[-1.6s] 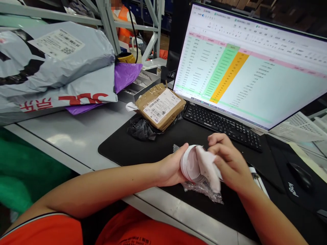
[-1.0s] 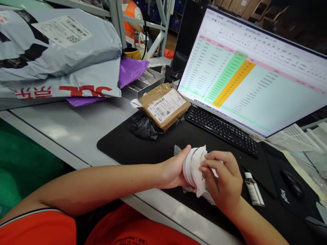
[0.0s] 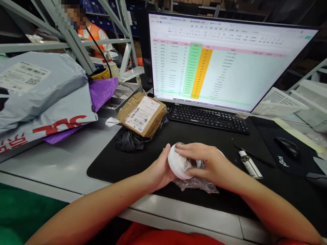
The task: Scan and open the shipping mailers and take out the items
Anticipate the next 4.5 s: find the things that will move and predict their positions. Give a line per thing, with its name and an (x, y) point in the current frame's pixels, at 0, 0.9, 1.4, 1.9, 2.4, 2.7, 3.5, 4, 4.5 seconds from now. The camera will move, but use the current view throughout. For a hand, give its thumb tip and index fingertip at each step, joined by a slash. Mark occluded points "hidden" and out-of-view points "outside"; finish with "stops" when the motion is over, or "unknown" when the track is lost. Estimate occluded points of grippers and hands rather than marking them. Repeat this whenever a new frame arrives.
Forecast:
round powder jar with pink label: (176, 163) (168, 140) (179, 159) (179, 157) (202, 148) (207, 152) stops
white lid of pink-label jar: hidden (210, 154) (186, 158) (186, 154) (202, 146) (208, 150) stops
white powder puff: (180, 161) (170, 137) hidden hidden hidden hidden hidden hidden hidden
round powder jar with blue label: hidden (190, 160) (190, 160) (190, 160) (190, 161) (190, 158) (176, 158) (174, 163) (175, 161)
white lid of blue-label jar: hidden (189, 170) (190, 170) (190, 170) (190, 170) (190, 168) (178, 156) (179, 163) (182, 161)
left hand: (171, 142)/(191, 148) (158, 130)/(173, 129) (177, 159)/(185, 140) (186, 177)/(181, 142) (192, 179)/(192, 148) (192, 175)/(188, 146) (166, 144)/(179, 150) (175, 142)/(189, 149) (176, 145)/(189, 149)
right hand: (186, 170)/(176, 152) (213, 164)/(206, 143) (188, 187)/(182, 142) (187, 172)/(187, 137) (197, 152)/(198, 134) (195, 171)/(186, 144) (171, 168)/(182, 138) (182, 183)/(169, 160) (190, 169)/(176, 149)

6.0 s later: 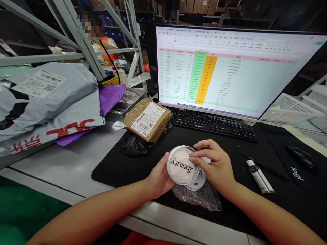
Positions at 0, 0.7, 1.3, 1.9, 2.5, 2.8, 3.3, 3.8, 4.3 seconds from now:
round powder jar with blue label: (182, 165) (179, 165) (182, 170) (181, 172) (174, 162) (173, 160) (164, 151) (178, 167) (182, 169)
white lid of blue-label jar: (197, 180) (197, 180) (197, 180) (197, 180) (197, 180) (197, 180) (192, 177) (184, 168) (188, 168)
white powder puff: (182, 167) (180, 181) (182, 170) (180, 171) (173, 160) (172, 157) (164, 149) hidden hidden
left hand: (172, 152)/(192, 151) (167, 152)/(193, 152) (176, 152)/(191, 157) (175, 154)/(191, 159) (168, 147)/(182, 148) (167, 145)/(183, 147) (157, 139)/(177, 139) (176, 154)/(192, 154) (191, 186)/(185, 149)
right hand: (192, 156)/(191, 156) (198, 193)/(188, 194) (187, 172)/(186, 155) (174, 206)/(169, 172) (187, 185)/(180, 165) (191, 180)/(181, 159) (195, 197)/(183, 160) (176, 189)/(182, 149) (191, 191)/(187, 145)

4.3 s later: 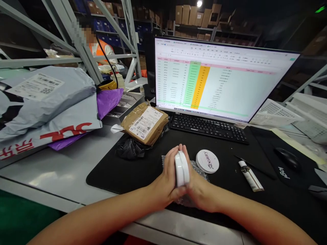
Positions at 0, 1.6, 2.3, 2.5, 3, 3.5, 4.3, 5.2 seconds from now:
round powder jar with blue label: (179, 169) (192, 178) stops
white lid of blue-label jar: (184, 168) (190, 189) (188, 188) stops
small clear bottle with white cap: (251, 177) (251, 177) (251, 177) (251, 177) hidden hidden (261, 182) (252, 177)
gray barcode scanner: hidden outside (288, 191) (273, 186) (275, 190) (269, 185) outside outside
left hand: (188, 185)/(182, 150) (189, 192)/(191, 163) (189, 195)/(190, 164) (189, 195)/(190, 164) (188, 191)/(190, 163) (189, 187)/(190, 163) (248, 173)/(258, 175) (251, 179)/(246, 174)
right hand: (188, 188)/(184, 147) (311, 199)/(321, 214) unknown

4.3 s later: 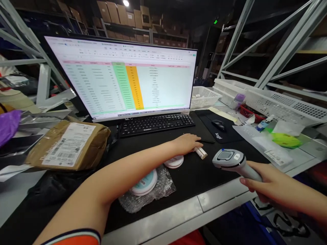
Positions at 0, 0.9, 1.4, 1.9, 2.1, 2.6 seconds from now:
bubble wrap pouch: (149, 191) (149, 191) (149, 191) (149, 191) (149, 191) (154, 180)
small clear bottle with white cap: (200, 152) (194, 151) (184, 145) (161, 161) (169, 158) (203, 90)
gray barcode scanner: (236, 163) (231, 168) (236, 156) (241, 144) stops
left hand: (194, 149)/(201, 147) (196, 153)/(194, 151) (191, 149)/(185, 142) (176, 169)/(169, 156) (178, 167)/(175, 151) (140, 193)/(139, 166)
right hand: (237, 178)/(236, 174) (233, 181)/(230, 178) unknown

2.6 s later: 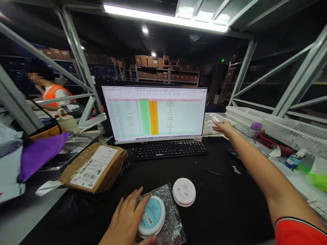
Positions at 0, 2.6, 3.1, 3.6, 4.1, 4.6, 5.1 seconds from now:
black computer mouse: (237, 157) (237, 157) (237, 157) (237, 157) (232, 154) (230, 154) (232, 154)

